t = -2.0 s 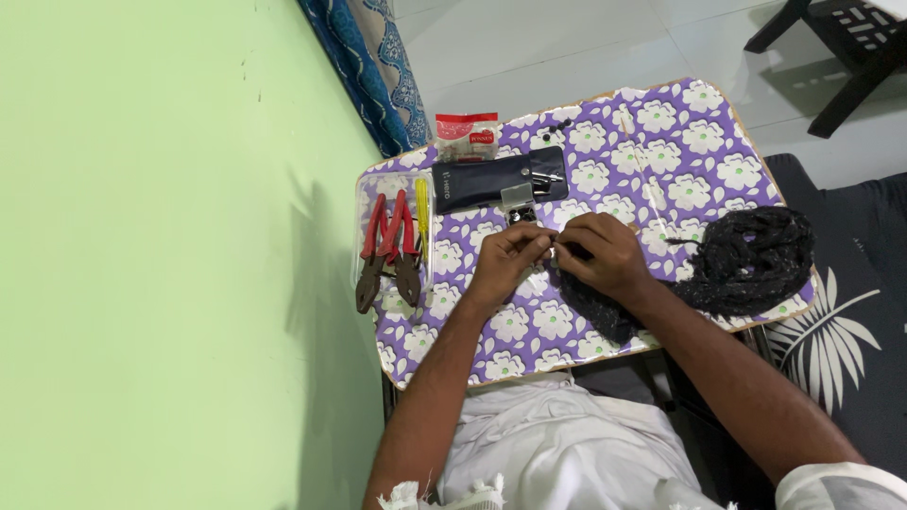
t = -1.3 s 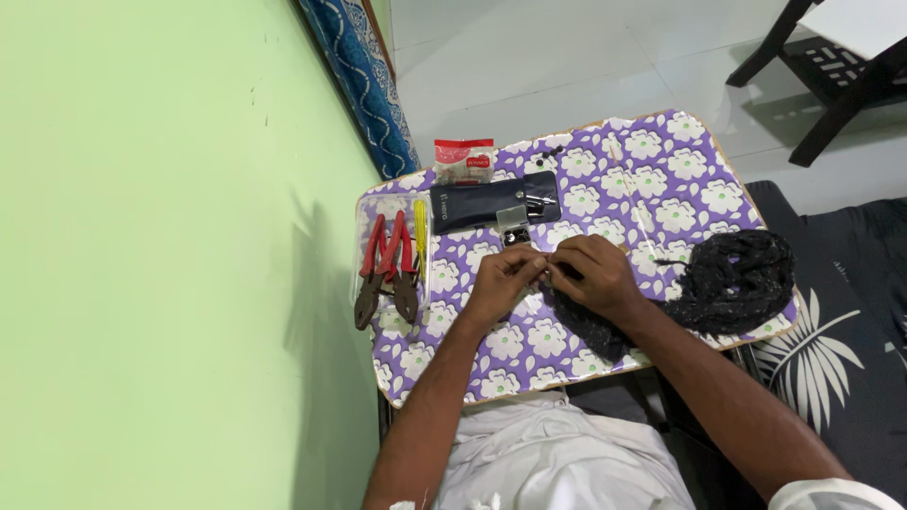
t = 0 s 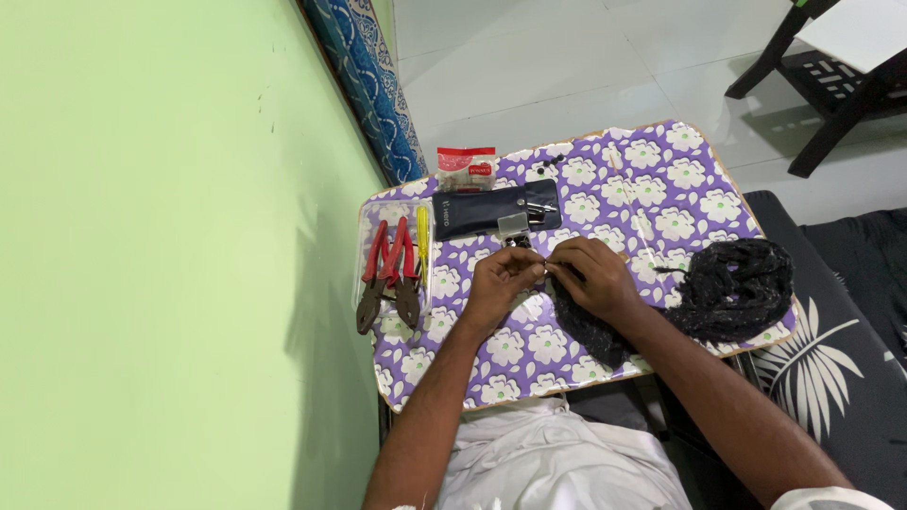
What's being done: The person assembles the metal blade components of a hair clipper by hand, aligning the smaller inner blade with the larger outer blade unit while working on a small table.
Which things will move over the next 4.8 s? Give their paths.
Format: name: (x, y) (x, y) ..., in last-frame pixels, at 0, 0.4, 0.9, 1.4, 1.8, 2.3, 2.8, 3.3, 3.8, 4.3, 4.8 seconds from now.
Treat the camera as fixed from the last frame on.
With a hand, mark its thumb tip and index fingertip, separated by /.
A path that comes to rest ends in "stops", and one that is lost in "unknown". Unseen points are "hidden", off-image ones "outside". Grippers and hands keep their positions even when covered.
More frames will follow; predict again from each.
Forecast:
left hand: (539, 270)/(541, 260) (535, 265)/(537, 258) (535, 266)/(538, 259) (535, 263)/(540, 260) (534, 264)/(540, 260) (536, 264)/(542, 263) (535, 264)/(540, 264) (536, 266)/(539, 261) (540, 275)/(528, 247) (539, 274)/(526, 254) (540, 275)/(538, 256)

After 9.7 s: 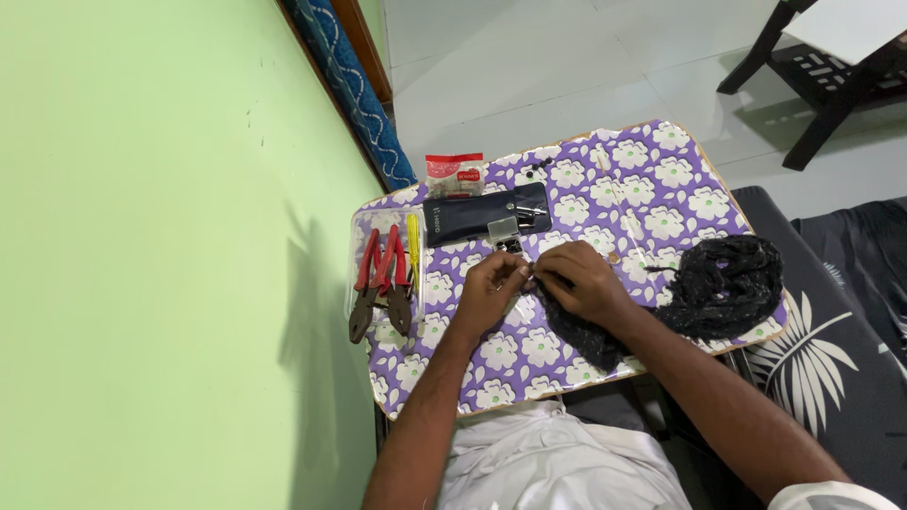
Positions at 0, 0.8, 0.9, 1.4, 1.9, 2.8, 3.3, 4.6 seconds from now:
left hand: (526, 273)/(527, 271) (527, 276)/(528, 273) (527, 276)/(528, 273) (526, 272)/(527, 268) (526, 275)/(528, 263) (525, 271)/(528, 263) (516, 255)/(514, 257) (506, 258)/(481, 222)
right hand: (542, 278)/(540, 267) (540, 276)/(538, 266) (541, 274)/(538, 265) (536, 279)/(531, 264) (539, 278)/(535, 268) (540, 275)/(538, 264) (555, 229)/(558, 229) (523, 236)/(517, 228)

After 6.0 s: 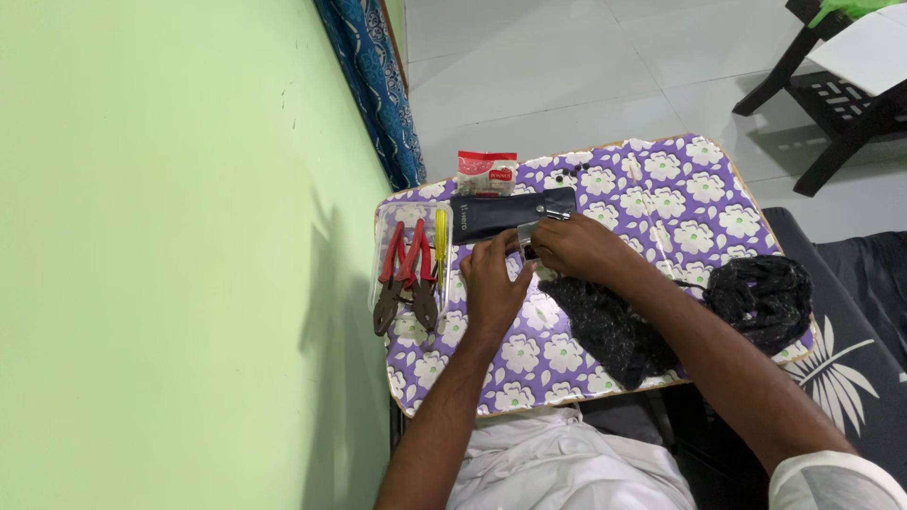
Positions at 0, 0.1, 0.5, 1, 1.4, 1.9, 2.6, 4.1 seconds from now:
tiny metal piece: hidden hidden (551, 234) (561, 261) (557, 266) (561, 268) (552, 265) (550, 272)
left hand: (535, 267)/(515, 233) (534, 267)/(514, 234) (538, 268)/(511, 233) (566, 277)/(555, 259) (558, 274)/(553, 267) (557, 274)/(555, 262) (551, 271)/(548, 259) (550, 283)/(549, 271)
right hand: (539, 253)/(542, 244) (540, 252)/(543, 243) (556, 236)/(558, 237) (565, 257)/(563, 257) (564, 269)/(560, 259) (567, 268)/(567, 258) (580, 259)/(587, 246) (559, 280)/(557, 266)

